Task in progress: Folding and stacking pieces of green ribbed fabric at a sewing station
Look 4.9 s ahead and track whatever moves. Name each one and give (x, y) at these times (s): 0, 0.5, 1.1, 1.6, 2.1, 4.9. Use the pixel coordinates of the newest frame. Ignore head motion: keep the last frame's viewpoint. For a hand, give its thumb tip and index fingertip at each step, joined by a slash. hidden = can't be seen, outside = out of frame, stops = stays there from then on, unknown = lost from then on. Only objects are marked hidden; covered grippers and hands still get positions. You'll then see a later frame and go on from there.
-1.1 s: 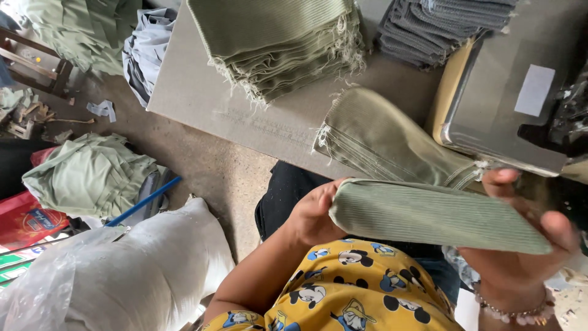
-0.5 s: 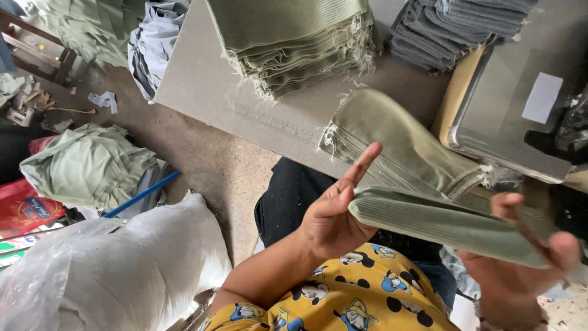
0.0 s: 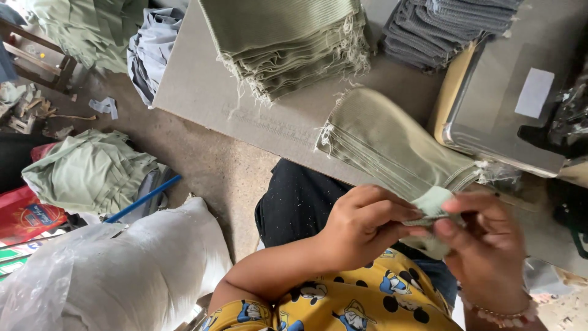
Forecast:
green ribbed fabric piece: (432, 216) (421, 221) (488, 210) (489, 206) (471, 203) (390, 114)
left hand: (421, 232)/(419, 213) (395, 206)/(393, 198) (416, 231)/(407, 221) (398, 200)/(371, 167) (381, 193)/(362, 181) (291, 132)/(296, 110)
right hand: (443, 227)/(452, 208) (422, 234)/(433, 207) (559, 195)/(572, 190) unknown

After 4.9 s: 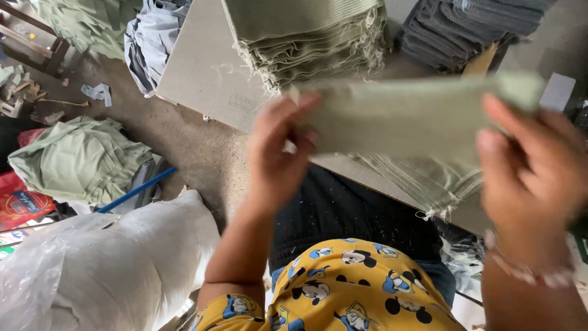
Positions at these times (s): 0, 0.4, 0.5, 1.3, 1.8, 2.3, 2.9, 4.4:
green ribbed fabric piece: (409, 118) (294, 3) (296, 9) stops
green ribbed fabric piece: (423, 175) (423, 175) (423, 175) (420, 153) (425, 155) (422, 182) (416, 219) (429, 223)
left hand: (305, 130)/(313, 108) (234, 31)/outside (242, 30)/outside (408, 147)/(393, 144) (416, 140)/(403, 137) (360, 177)/(377, 160) (353, 178)/(383, 200) (389, 220)/(385, 138)
right hand: (494, 126)/(494, 106) outside outside (448, 180)/(446, 172) (405, 195)/(415, 194) (477, 197)/(471, 174) (470, 234)/(489, 202) (506, 217)/(461, 187)

